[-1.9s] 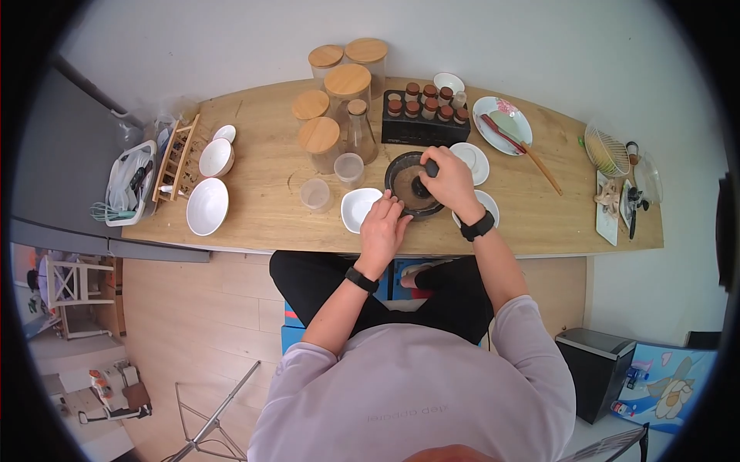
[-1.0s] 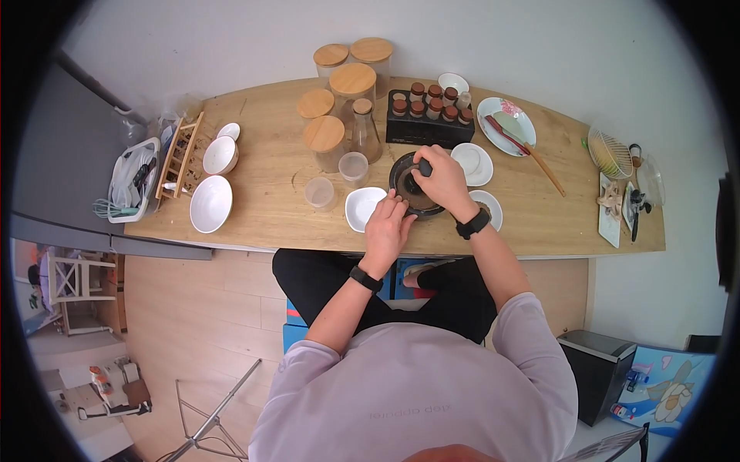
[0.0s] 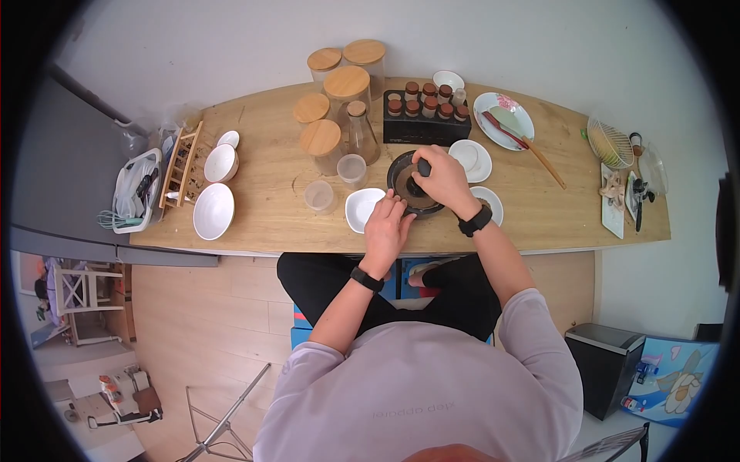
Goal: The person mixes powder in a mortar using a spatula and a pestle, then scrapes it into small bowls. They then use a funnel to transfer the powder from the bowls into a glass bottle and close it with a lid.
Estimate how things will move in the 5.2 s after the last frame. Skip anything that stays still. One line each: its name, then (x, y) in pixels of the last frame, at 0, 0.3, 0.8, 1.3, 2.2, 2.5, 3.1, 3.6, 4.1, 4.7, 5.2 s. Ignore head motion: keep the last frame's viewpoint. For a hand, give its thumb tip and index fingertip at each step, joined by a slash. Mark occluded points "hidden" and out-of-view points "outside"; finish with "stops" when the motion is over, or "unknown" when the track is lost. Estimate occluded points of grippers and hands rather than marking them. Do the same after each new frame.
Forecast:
black stone pestle: (420, 176) (418, 181) (418, 166) (416, 171) (421, 178) (426, 175) (434, 171) (427, 173) (421, 170) (428, 165) (419, 168)
right hand: (417, 174)/(419, 163) (414, 181)/(416, 169) (411, 167)/(415, 155) (410, 170)/(414, 159) (415, 177)/(419, 166) (421, 174)/(425, 162) (431, 169)/(433, 157) (423, 172)/(427, 160) (413, 171)/(419, 159) (424, 162)/(430, 150) (413, 165)/(420, 154)

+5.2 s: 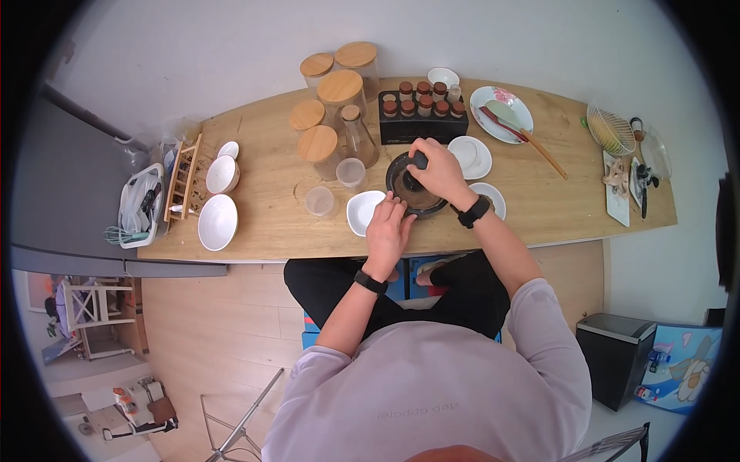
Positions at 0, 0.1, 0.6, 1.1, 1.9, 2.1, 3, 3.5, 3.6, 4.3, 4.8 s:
right hand: (411, 165)/(416, 154) (411, 165)/(416, 153) (404, 178)/(408, 164) (422, 167)/(425, 155) (424, 176)/(424, 164) (421, 172)/(422, 160) (414, 169)/(419, 158) (421, 165)/(424, 154) (419, 170)/(421, 158) (419, 163)/(421, 151) (406, 166)/(410, 153)

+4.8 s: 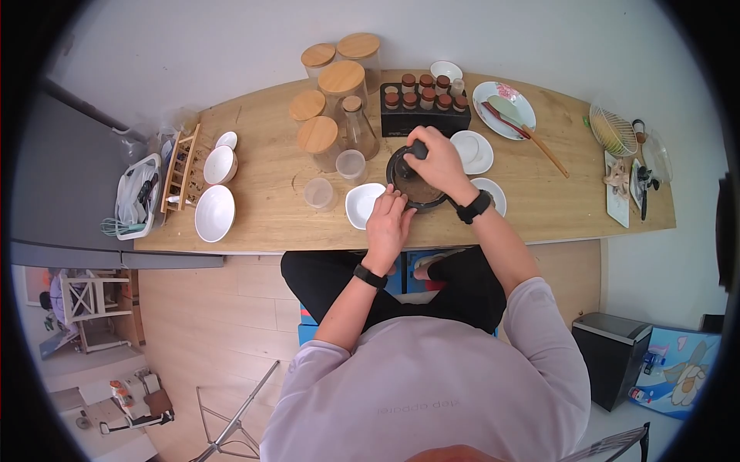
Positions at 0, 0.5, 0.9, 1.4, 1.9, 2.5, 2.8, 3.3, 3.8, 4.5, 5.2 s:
black stone pestle: (414, 156) (420, 164) (425, 168) (423, 160) (438, 160) (432, 168) (426, 170) (420, 171) (425, 160) (432, 151) (426, 156)
right hand: (408, 159)/(412, 146) (414, 165)/(418, 152) (419, 168)/(423, 155) (417, 160)/(423, 148) (428, 160)/(435, 147) (425, 168)/(431, 155) (420, 167)/(425, 154) (413, 169)/(420, 156) (417, 159)/(426, 147) (422, 149)/(432, 138) (417, 153)/(425, 143)

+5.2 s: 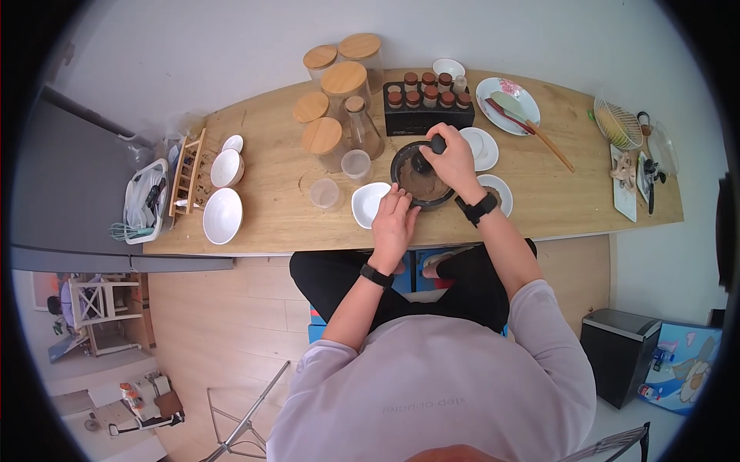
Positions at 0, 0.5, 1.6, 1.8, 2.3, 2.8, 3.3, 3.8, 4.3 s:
black stone pestle: (430, 154) (433, 161) (421, 174) (424, 165) (419, 163) (431, 173) (427, 154) (436, 162) (415, 151)
green spatula with wooden handle: (534, 128) (534, 128) (534, 128) (534, 128) (534, 128) (534, 128) (534, 128) (535, 129) (556, 126)
left hand: (415, 209)/(410, 196) (414, 209)/(409, 196) (416, 209)/(410, 196) (415, 209)/(410, 195) (421, 198)/(407, 168) (438, 174)/(434, 157) (432, 150)/(426, 136) (439, 158)/(434, 144) (418, 148)/(408, 136)
right hand: (421, 151)/(429, 140) (429, 154)/(435, 143) (419, 174)/(419, 161) (419, 167)/(421, 153) (411, 169)/(417, 149) (482, 173)/(488, 150) (552, 166)/(557, 162) (552, 141)/(548, 143) (574, 137)/(568, 134)

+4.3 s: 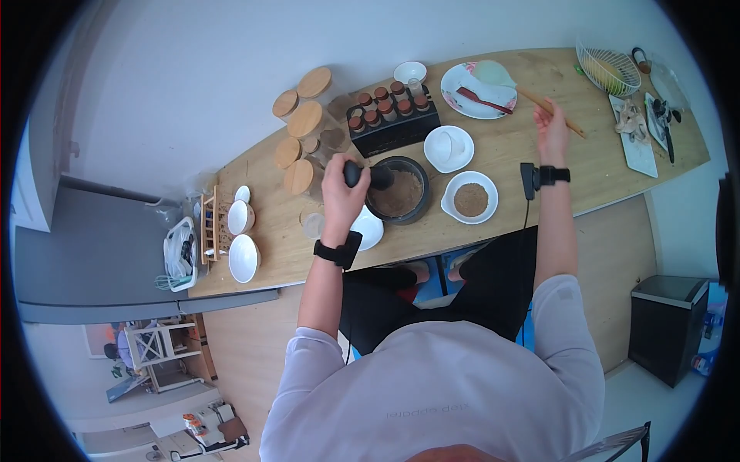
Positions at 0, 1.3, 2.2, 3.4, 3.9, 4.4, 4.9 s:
black stone pestle: (365, 176) (336, 233) (334, 238) (335, 238) (337, 232) (338, 233) (335, 240)
green spatula with wooden handle: (528, 96) (422, 205) (420, 204) (425, 165) (409, 153) (388, 146) (397, 137)
left hand: (367, 171)/(355, 164) (337, 229)/(323, 226) (334, 233)/(320, 230) (337, 235)/(322, 230) (339, 231)/(324, 225) (339, 230)/(324, 224) (338, 237)/(322, 230)
right hand: (550, 102)/(545, 100) (415, 216)/(408, 211) (406, 200)/(410, 203) (415, 164)/(416, 169) (399, 151)/(405, 157) (365, 146)/(394, 151) (362, 125)/(397, 136)

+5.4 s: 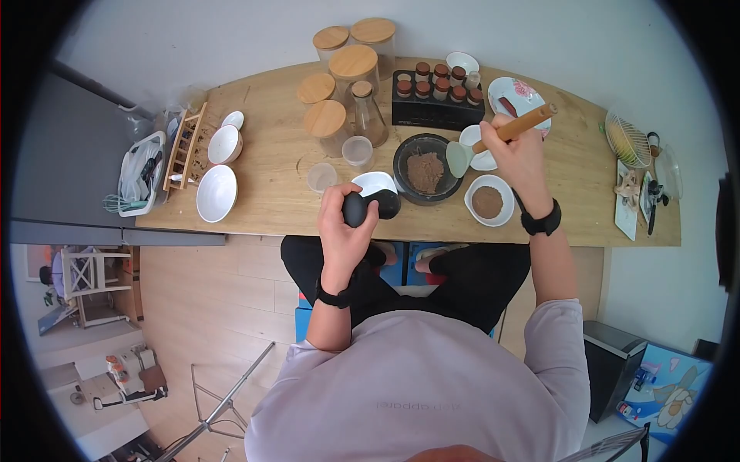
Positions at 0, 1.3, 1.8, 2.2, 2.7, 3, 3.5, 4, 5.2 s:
black stone pestle: (370, 207) (372, 213) (376, 210) (378, 206) (391, 187) (395, 184) (418, 161) (429, 154) (418, 159)
green spatula with wooden handle: (491, 140) (474, 163) (496, 155) (494, 150) (561, 130) (549, 135) stops
left hand: (372, 203)/(357, 190) (374, 211)/(359, 197) (378, 208)/(364, 194) (380, 204)/(366, 191) (393, 185)/(381, 174) (397, 182)/(386, 168) (423, 160)/(418, 143) (437, 167)/(428, 133) (438, 203)/(392, 132)
right hand: (480, 125)/(493, 143) (476, 172)/(470, 167) (500, 163)/(495, 158) (501, 150)/(496, 145) (578, 140)/(577, 140) (566, 145)/(559, 143) (551, 170)/(543, 165) (428, 150)/(429, 130) (419, 146)/(417, 140)

